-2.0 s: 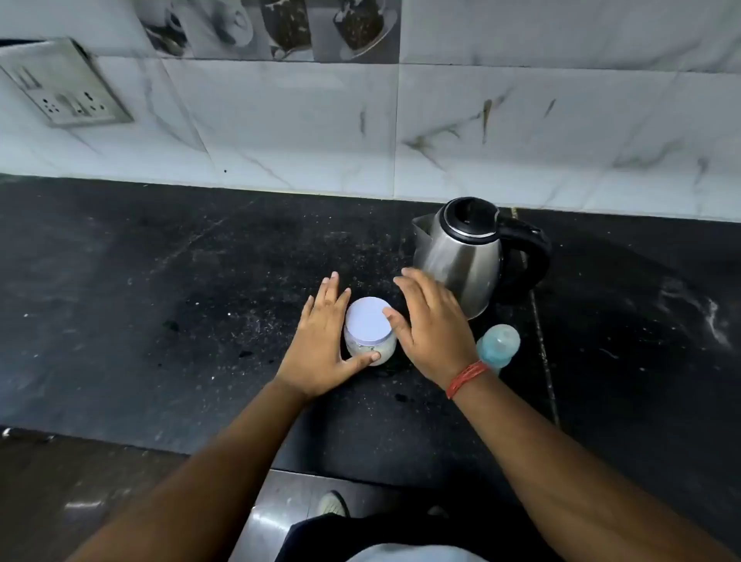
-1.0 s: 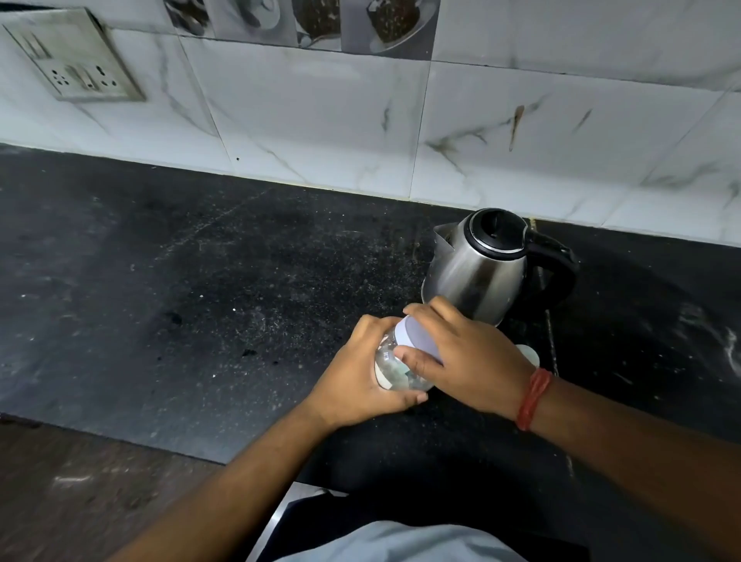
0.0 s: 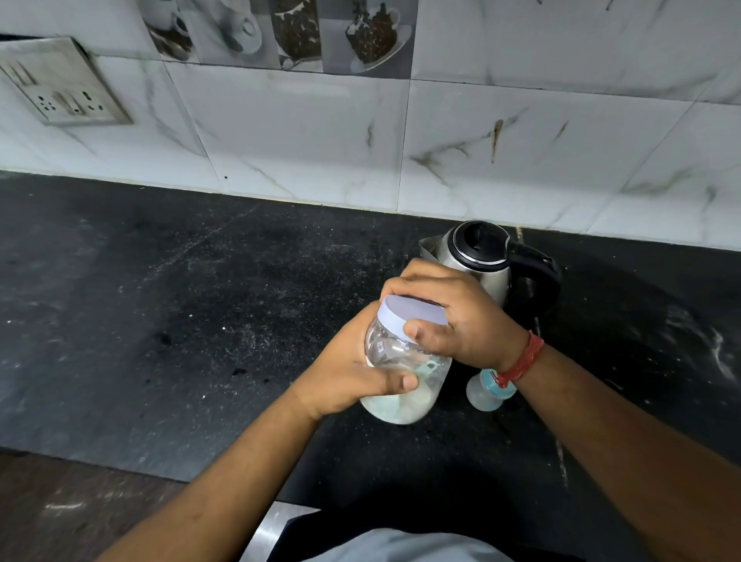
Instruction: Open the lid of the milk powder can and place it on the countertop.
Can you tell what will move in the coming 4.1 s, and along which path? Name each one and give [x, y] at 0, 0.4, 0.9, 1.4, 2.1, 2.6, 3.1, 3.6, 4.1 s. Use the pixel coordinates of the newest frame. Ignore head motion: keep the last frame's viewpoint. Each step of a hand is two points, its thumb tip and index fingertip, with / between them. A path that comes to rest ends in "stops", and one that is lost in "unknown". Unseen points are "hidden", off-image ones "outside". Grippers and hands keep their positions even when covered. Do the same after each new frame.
clear milk powder jar: [405, 371] [395, 346] [406, 366] [386, 337] [398, 350] [398, 354] [382, 353] [344, 341] [335, 346]
lavender jar lid: [412, 316] [402, 298] [416, 303] [399, 288] [415, 314] [416, 319] [430, 308] [414, 386] [395, 367]
mint green measuring scoop: [410, 388] [408, 381] [405, 372] [375, 333] hidden hidden hidden [344, 340] [332, 347]
left hand: [416, 373]/[412, 317] [422, 358]/[401, 292] [425, 366]/[422, 305] [403, 351]/[387, 281] [410, 375]/[396, 299] [409, 382]/[401, 304] [391, 387]/[384, 312] [361, 374]/[338, 313] [349, 377]/[326, 322]
right hand: [396, 306]/[382, 302] [374, 308]/[386, 276] [390, 305]/[372, 287] [390, 304]/[389, 274] [409, 338]/[399, 272] [401, 340]/[396, 279] [429, 326]/[413, 266] [408, 409]/[436, 382] [389, 396]/[410, 372]

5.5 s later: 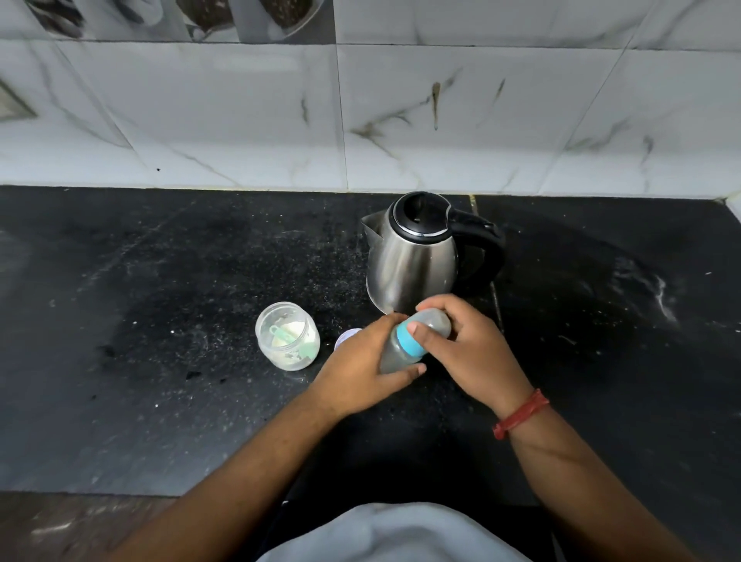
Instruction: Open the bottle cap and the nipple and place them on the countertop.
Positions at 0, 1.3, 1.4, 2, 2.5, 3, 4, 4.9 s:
clear baby bottle: [395, 355] [370, 357] [371, 357] [396, 348] [409, 344] [407, 352] [390, 356] [388, 339]
clear bottle cap: [432, 324] [461, 355] [462, 355] [471, 352] stops
bottle nipple with blue ring: [410, 338] [384, 331] [385, 331] [419, 314] [433, 306] [425, 311] [400, 299] [398, 295]
left hand: [426, 369]/[410, 320] [396, 363]/[380, 321] [396, 363]/[380, 320] [420, 360]/[406, 315] [426, 356]/[416, 311] [423, 372]/[422, 354] [412, 369]/[417, 343] [410, 354]/[406, 311]
right hand: [412, 327]/[416, 315] [455, 368]/[460, 334] [451, 369]/[462, 329] [389, 323]/[394, 309] [399, 311]/[397, 306] [394, 329]/[387, 317] [408, 296]/[379, 292] [410, 297]/[401, 260]

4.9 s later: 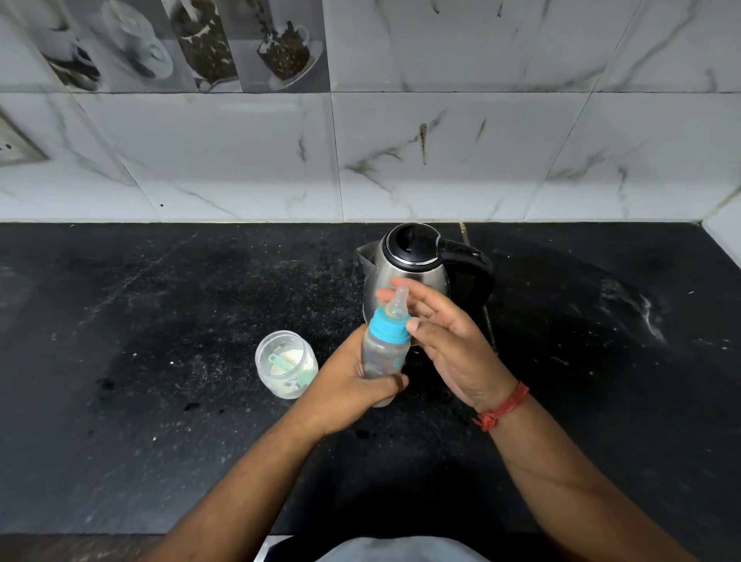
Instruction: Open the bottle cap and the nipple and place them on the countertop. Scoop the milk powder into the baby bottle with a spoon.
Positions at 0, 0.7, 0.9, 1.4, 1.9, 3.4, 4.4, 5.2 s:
clear milk powder jar: [286, 364] [286, 364] [286, 364] [286, 364] [286, 364] [290, 366] [317, 360] [334, 367]
clear baby bottle: [383, 365] [386, 367] [378, 360] [397, 358] [401, 374] [357, 378] stops
bottle nipple with blue ring: [391, 322] [406, 318] [430, 309] [430, 367] [428, 380] stops
mint green measuring scoop: [288, 366] [288, 366] [288, 366] [288, 366] [288, 366] [286, 372] hidden [347, 364]
left hand: [406, 379]/[400, 337] [407, 388]/[401, 346] [401, 377]/[390, 338] [413, 379]/[398, 337] [406, 394]/[400, 354] [303, 393]/[284, 339] [335, 388]/[322, 334] [350, 397]/[324, 337]
right hand: [403, 323]/[394, 288] [412, 332]/[404, 289] [426, 322]/[430, 279] [429, 379]/[428, 330] [427, 389]/[425, 335] [315, 369]/[297, 349] [331, 375]/[314, 364] [356, 388]/[358, 368]

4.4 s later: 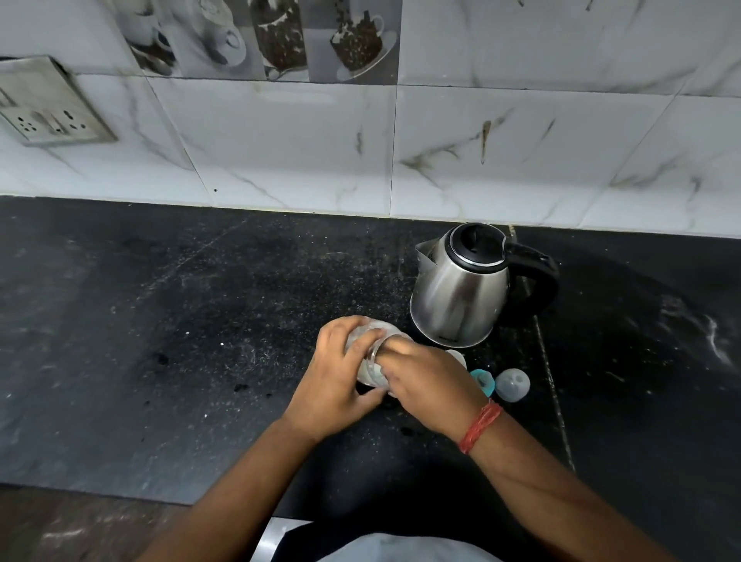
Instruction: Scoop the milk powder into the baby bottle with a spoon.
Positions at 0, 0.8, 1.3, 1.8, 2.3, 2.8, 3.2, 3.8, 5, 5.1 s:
clear milk powder jar: [370, 355] [388, 363] [389, 361] [374, 355] [342, 361] [336, 358] stops
clear baby bottle: [457, 359] [457, 359] [457, 359] [457, 359] [457, 359] [457, 359] [457, 359] [465, 373] [444, 339] [444, 337]
mint green measuring scoop: hidden [406, 361] [398, 375] [384, 352] [378, 342] [392, 334] [449, 327] [506, 344] [460, 324] [460, 326]
left hand: [388, 384]/[380, 329] [404, 394]/[382, 332] [410, 392]/[383, 332] [390, 384]/[362, 326] [359, 382]/[333, 338] [352, 379]/[311, 330] [405, 366]/[379, 313] [461, 389]/[457, 354] [457, 353]/[441, 313] [458, 351]/[442, 313]
right hand: [388, 371]/[371, 358] [411, 386]/[416, 366] [405, 368]/[416, 363] [409, 341]/[406, 353] [406, 337]/[402, 348] [421, 333]/[416, 342] [480, 330]/[474, 337] [540, 350]/[531, 356] [489, 333]/[486, 333] [491, 334]/[486, 333]

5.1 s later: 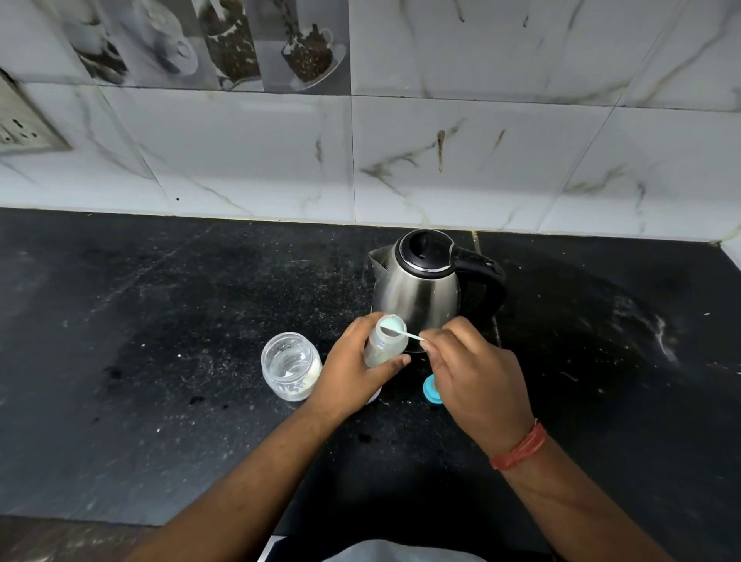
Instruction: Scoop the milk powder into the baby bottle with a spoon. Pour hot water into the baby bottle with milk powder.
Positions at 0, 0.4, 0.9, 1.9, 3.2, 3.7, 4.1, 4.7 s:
clear baby bottle: [386, 343] [388, 350] [408, 379] [402, 379] [402, 379] [408, 380] [396, 369] [326, 309]
mint green measuring scoop: [404, 331] [414, 329] [441, 332] [300, 349] [291, 373] [291, 373] [291, 373] hidden
left hand: [408, 357]/[393, 318] [410, 362]/[396, 324] [416, 400]/[413, 366] [299, 384]/[257, 328] [403, 376]/[396, 330] [419, 399]/[415, 358] [409, 387]/[401, 351] [350, 316]/[333, 281]
right hand: [431, 339]/[429, 337] [447, 329]/[439, 331] [478, 341]/[469, 341] [310, 341]/[310, 341] [487, 303]/[494, 292] [473, 298]/[480, 276] [468, 300]/[473, 278] [481, 280]/[488, 249]

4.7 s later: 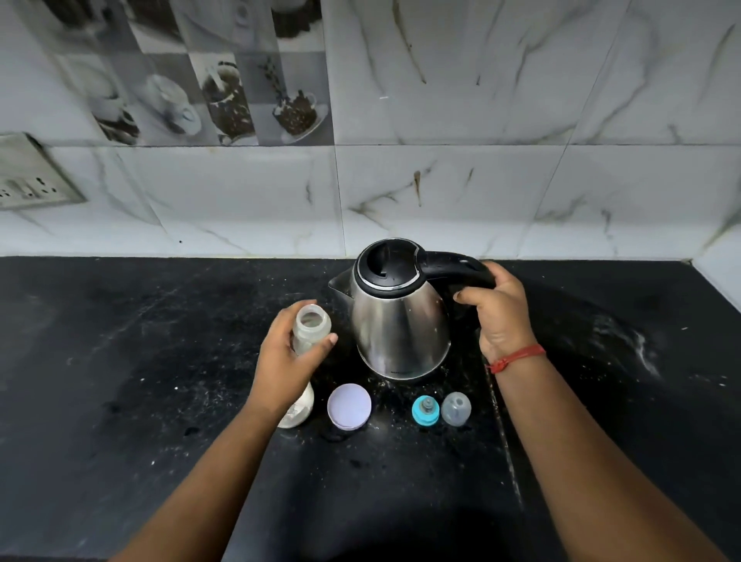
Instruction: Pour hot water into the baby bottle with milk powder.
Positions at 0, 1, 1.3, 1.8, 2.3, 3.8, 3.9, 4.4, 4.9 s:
clear baby bottle: [310, 331] [297, 332] [300, 341] [304, 344] [304, 348] [313, 336] [311, 335] [301, 337] [311, 333]
steel electric kettle: [398, 309] [397, 330] [402, 344] [408, 340] [409, 339] [411, 318] [408, 318] [394, 315] [389, 312]
left hand: [334, 339]/[318, 307] [322, 339]/[311, 314] [324, 346]/[313, 318] [329, 350]/[319, 320] [330, 355]/[321, 324] [340, 341]/[327, 311] [339, 340]/[325, 311] [326, 344]/[312, 316] [333, 341]/[319, 313]
right hand: [453, 301]/[454, 271] [460, 302]/[465, 284] [459, 302]/[457, 280] [465, 283]/[467, 266] [460, 275]/[459, 262] [462, 258]/[454, 246] [464, 268]/[458, 251] [443, 306]/[440, 281] [438, 312]/[436, 283]

